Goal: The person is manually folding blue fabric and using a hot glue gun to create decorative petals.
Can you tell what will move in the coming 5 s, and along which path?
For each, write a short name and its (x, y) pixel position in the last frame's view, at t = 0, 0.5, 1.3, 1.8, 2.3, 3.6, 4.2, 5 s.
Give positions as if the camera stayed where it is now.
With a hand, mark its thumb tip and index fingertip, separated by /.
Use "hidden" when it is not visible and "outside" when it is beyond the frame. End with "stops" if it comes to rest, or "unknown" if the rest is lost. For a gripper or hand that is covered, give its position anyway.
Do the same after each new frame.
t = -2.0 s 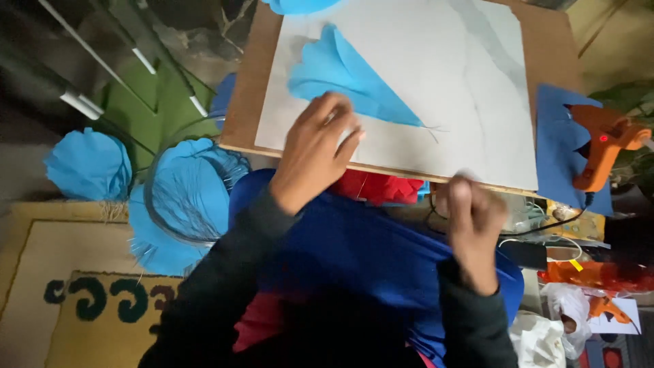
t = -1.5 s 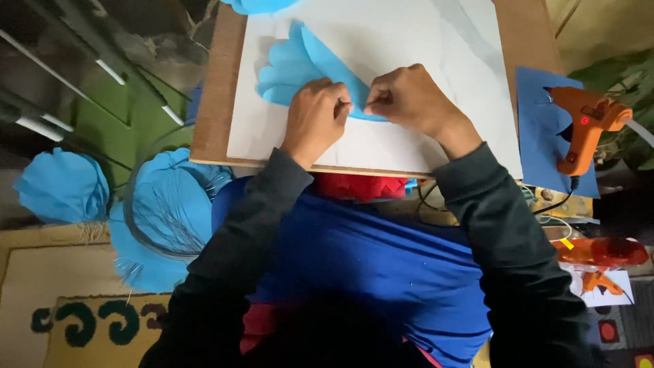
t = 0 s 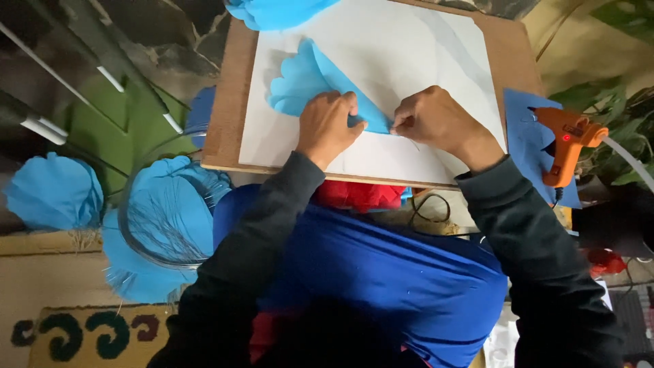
left hand: (360, 123)/(350, 117) (344, 122)/(350, 110) (345, 125)/(354, 119) (345, 123)/(352, 117) (343, 123)/(352, 118) (344, 136)/(356, 135) (349, 140)/(359, 136) (339, 138)/(346, 123)
right hand: (394, 125)/(396, 129) (400, 126)/(391, 118) (373, 130)/(369, 120) (366, 126)/(364, 121) (373, 131)/(369, 124) (409, 129)/(391, 122) (395, 143)/(381, 138) (366, 149)/(355, 134)

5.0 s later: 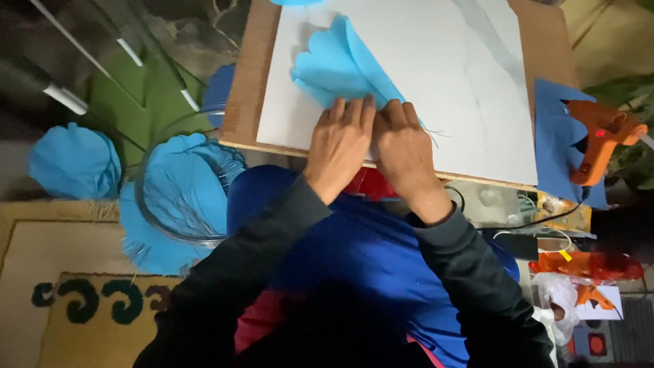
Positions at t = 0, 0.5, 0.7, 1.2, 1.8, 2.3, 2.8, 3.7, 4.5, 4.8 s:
light blue scalloped fabric petal with wires: (347, 78) (346, 78) (347, 79) (348, 79) (349, 80) (382, 81) (391, 65) (432, 91) (426, 95) (424, 95)
left hand: (361, 119)/(369, 105) (355, 136)/(348, 99) (356, 138)/(343, 99) (356, 135)/(326, 91) (360, 131)/(329, 93) (373, 96)/(348, 80) (356, 58)/(373, 36) (335, 107)/(347, 94) (323, 88)/(352, 46) (322, 95)/(344, 42)
right hand: (387, 134)/(377, 118) (374, 128)/(365, 111) (372, 128)/(365, 111) (374, 128)/(367, 111) (393, 139)/(384, 120) (402, 168)/(377, 148) (394, 97)/(409, 67) (372, 97)/(372, 83) (368, 90)/(356, 86) (367, 88)/(353, 84)

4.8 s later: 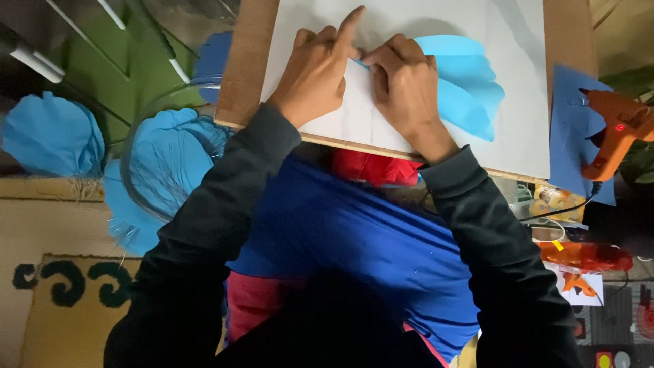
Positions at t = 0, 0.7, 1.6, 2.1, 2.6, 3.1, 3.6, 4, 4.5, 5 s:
left hand: (330, 73)/(361, 12) (335, 72)/(351, 6) (333, 74)/(360, 26) (341, 74)/(363, 61) (330, 70)/(356, 23) (329, 65)/(354, 21) (328, 62)/(355, 19) (328, 66)/(356, 20) (324, 67)/(355, 38) (323, 66)/(358, 42)
right hand: (382, 67)/(367, 62) (375, 65)/(365, 62) (381, 73)/(364, 68) (402, 81)/(388, 63) (370, 64)/(361, 56) (369, 60)/(361, 57) (368, 61)/(358, 58) (380, 66)/(367, 60) (375, 68)/(361, 59) (383, 75)/(369, 60)

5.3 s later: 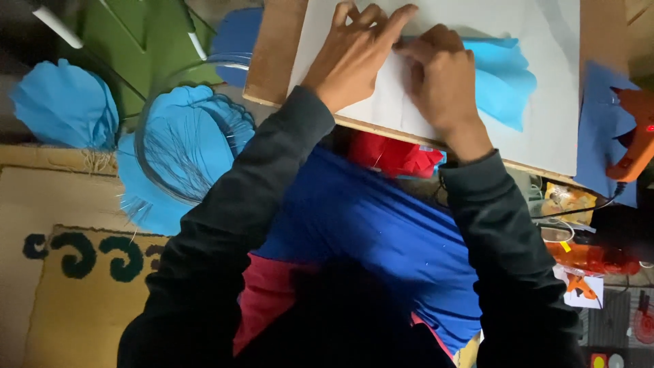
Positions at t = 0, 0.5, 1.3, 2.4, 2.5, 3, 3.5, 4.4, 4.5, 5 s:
light blue scalloped fabric petal with wires: (478, 73) (478, 74) (480, 81) (474, 84) (472, 84) (475, 87) (479, 88) (481, 86) stops
left hand: (361, 50)/(412, 11) (360, 56)/(408, 19) (380, 56)/(398, 63) (417, 99)/(426, 80) (417, 106)/(429, 82) (432, 115)/(427, 85) (447, 132)/(457, 95) (453, 152)/(481, 114) (455, 149)/(480, 114) (466, 151)/(486, 114)
right hand: (420, 63)/(395, 46) (419, 68)/(396, 46) (439, 77)/(424, 65) (463, 103)/(458, 106) (465, 110)/(457, 100) (476, 127)/(473, 116) (491, 156)/(481, 131) (506, 155)/(506, 137) (507, 159)/(506, 140) (510, 157)/(503, 132)

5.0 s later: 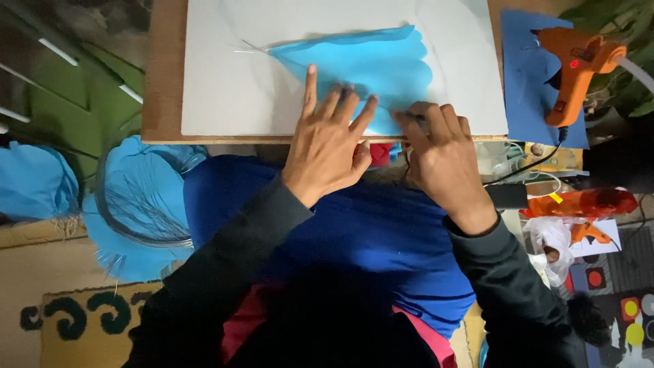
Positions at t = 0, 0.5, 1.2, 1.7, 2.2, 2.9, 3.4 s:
left hand: (365, 140)/(373, 99) (368, 137)/(378, 102) (353, 122)/(350, 93) (347, 101)/(328, 81) (349, 102)/(313, 47) (358, 87)/(329, 35) (369, 74)/(334, 33)
right hand: (413, 135)/(395, 112) (428, 139)/(404, 115) (310, 44)/(313, 39) (313, 36)/(322, 34) (342, 33)/(353, 21) (379, 25)/(382, 13) (374, 21)/(388, 8)

